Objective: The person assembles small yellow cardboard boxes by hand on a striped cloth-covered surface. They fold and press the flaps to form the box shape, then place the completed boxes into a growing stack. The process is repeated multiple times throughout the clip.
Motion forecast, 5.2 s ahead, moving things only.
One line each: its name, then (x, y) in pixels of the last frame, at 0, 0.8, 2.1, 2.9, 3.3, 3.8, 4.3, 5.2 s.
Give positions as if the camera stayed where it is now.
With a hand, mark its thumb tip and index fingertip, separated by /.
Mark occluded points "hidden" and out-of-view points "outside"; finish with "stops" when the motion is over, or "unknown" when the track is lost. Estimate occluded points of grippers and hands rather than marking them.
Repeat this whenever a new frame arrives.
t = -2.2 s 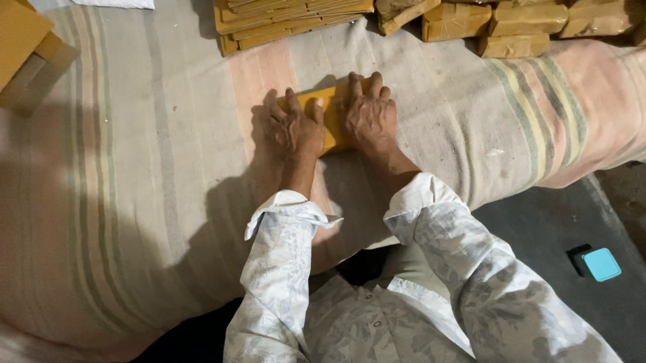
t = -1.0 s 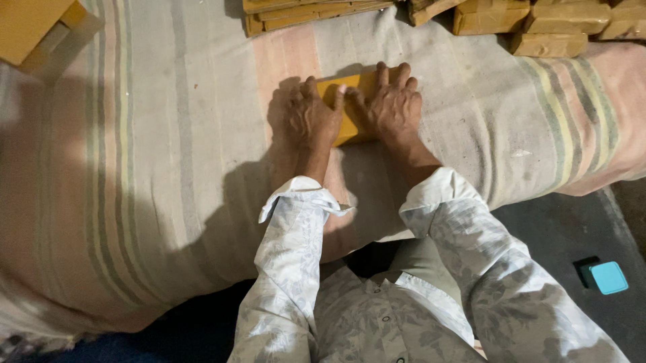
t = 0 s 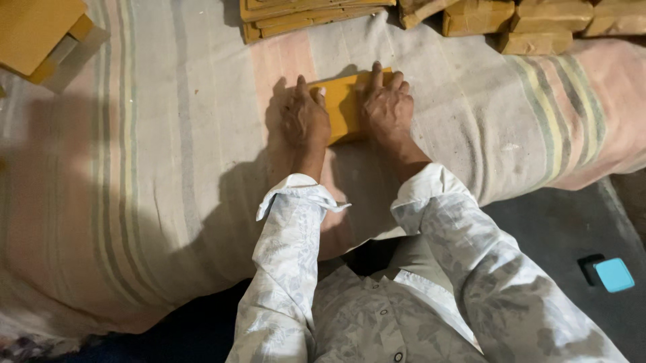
left hand: (325, 83)/(300, 69) (319, 94)/(307, 84) (330, 92)/(302, 80) (319, 91)/(307, 80) (312, 88)/(302, 79) (349, 90)/(340, 68) (339, 75)/(326, 80) (334, 89)/(306, 75)
right hand: (353, 86)/(381, 55) (365, 81)/(382, 57) (350, 88)/(382, 66) (359, 85)/(383, 65) (320, 93)/(338, 67) (354, 80)/(368, 53) (358, 85)/(370, 74) (379, 125)/(388, 82)

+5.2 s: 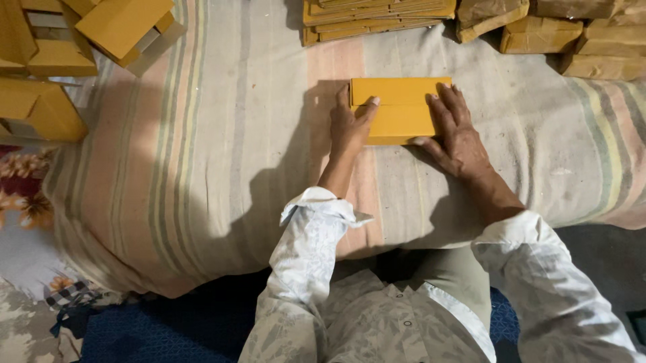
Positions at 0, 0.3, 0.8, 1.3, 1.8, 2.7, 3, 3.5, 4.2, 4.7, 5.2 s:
small yellow cardboard box: (401, 109) (355, 110) (116, 92) stops
small yellow cardboard box: hidden hidden hidden outside outside (397, 137) (398, 126) (390, 100) (395, 111) (391, 120) (389, 130)
left hand: (378, 99)/(352, 83) (318, 111)/(296, 102) (194, 99)/(164, 96) outside outside (296, 134)/(296, 141) (339, 117)/(329, 115) (321, 108)/(325, 96) (357, 137)/(322, 95) (351, 128)/(342, 113) (363, 125)/(359, 75)
right hand: (419, 139)/(433, 97) (467, 120)/(464, 108) (447, 132)/(451, 117) (421, 152)/(431, 127) (407, 161)/(418, 139) (499, 119)/(498, 114) (465, 105)/(480, 105) (472, 90)/(470, 71) (493, 111)/(486, 68) (434, 120)/(451, 100) (450, 125)/(478, 73)

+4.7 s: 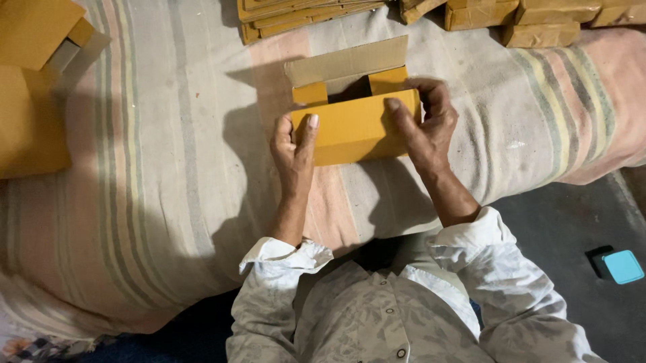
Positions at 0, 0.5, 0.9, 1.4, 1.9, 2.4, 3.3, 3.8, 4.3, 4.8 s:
left hand: (313, 122)/(302, 107) (325, 116)/(312, 66) (337, 128)/(321, 90) (339, 116)/(321, 85) (315, 75)/(307, 80) (348, 73)/(340, 80) (322, 87)/(312, 83) (322, 82)/(314, 81) (340, 96)/(334, 65) (338, 161)/(326, 103)
right hand: (393, 104)/(407, 81) (409, 106)/(429, 51) (312, 101)/(326, 66) (361, 92)/(375, 57) (367, 93)/(378, 73) (370, 96)/(379, 80) (373, 94)/(383, 75) (360, 60)/(377, 70) (339, 162)/(349, 78) (373, 154)/(353, 82)

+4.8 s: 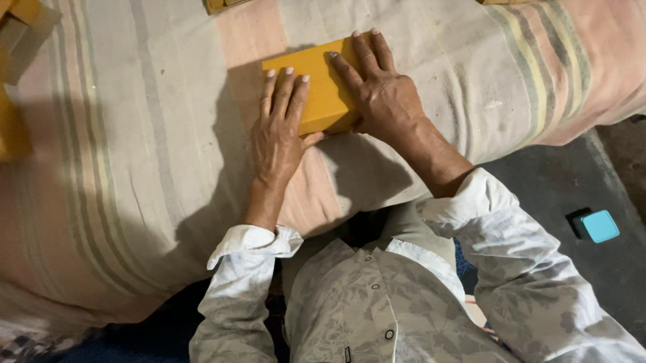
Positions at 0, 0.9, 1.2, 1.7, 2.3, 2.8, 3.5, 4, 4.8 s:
small yellow cardboard box: (323, 89) (324, 87) (322, 86) (329, 88) (339, 87) (335, 86) (330, 85) (325, 86) (330, 86)
left hand: (321, 137)/(304, 76) (319, 66)/(297, 42) (348, 34)/(334, 50) (299, 53)/(287, 57) (307, 47)/(300, 56) (315, 48)/(302, 40) (323, 139)/(287, 88) (344, 116)/(309, 72) (306, 55)/(297, 55)
right hand: (356, 129)/(330, 52) (364, 125)/(339, 52) (366, 119)/(362, 43) (338, 89)/(363, 43) (316, 37)/(351, 44) (352, 139)/(368, 49) (380, 113)/(368, 48) (373, 122)/(372, 49) (311, 49)/(312, 42)

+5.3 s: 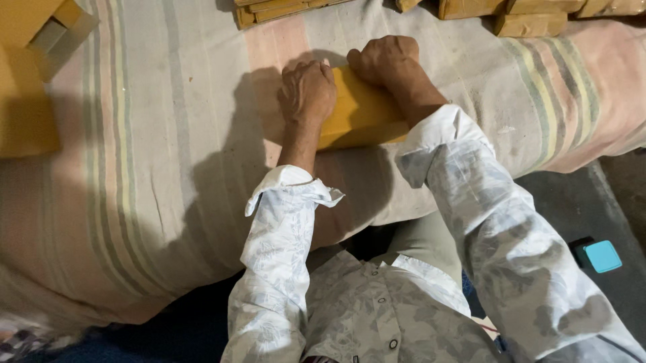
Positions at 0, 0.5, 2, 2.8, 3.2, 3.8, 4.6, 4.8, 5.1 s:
small yellow cardboard box: (353, 104) (352, 105) (343, 100) (339, 102) (338, 101) (347, 104) (357, 106) (352, 105) (344, 106)
left hand: (325, 65)/(320, 73) (321, 64)/(314, 77) (329, 150)/(314, 97) (336, 135)/(289, 96) (379, 70)/(370, 51) (317, 69)/(310, 77) (327, 62)/(321, 76) (325, 60)/(320, 76) (284, 77)/(317, 70)
right hand: (359, 60)/(363, 64) (344, 54)/(359, 61) (372, 143)/(377, 72) (378, 139)/(394, 70) (379, 141)/(398, 71) (325, 63)/(332, 62) (379, 49)/(397, 68) (394, 77)/(412, 56) (391, 89)/(393, 64)

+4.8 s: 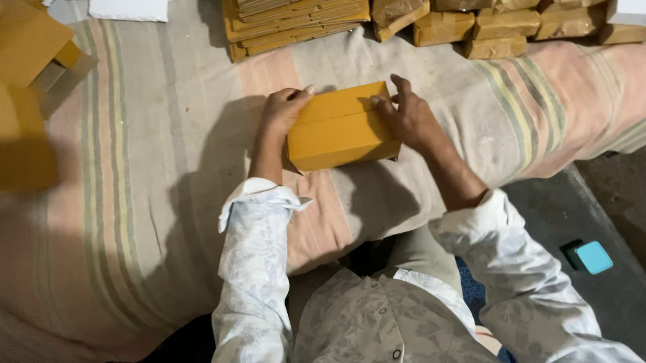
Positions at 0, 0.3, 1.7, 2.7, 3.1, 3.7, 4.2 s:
small yellow cardboard box: (341, 126) (334, 127) (336, 126) (339, 126) (336, 130) (331, 131) (331, 134)
left hand: (313, 87)/(308, 101) (276, 103)/(306, 96) (341, 174)/(323, 103) (330, 153)/(311, 110) (329, 169)/(308, 113) (326, 116)/(305, 95) (324, 86)/(312, 110)
right hand: (379, 98)/(394, 79) (377, 109)/(377, 87) (356, 170)/(402, 114) (290, 132)/(302, 92) (324, 103)/(344, 75) (339, 100)/(351, 94) (344, 100)/(353, 94)

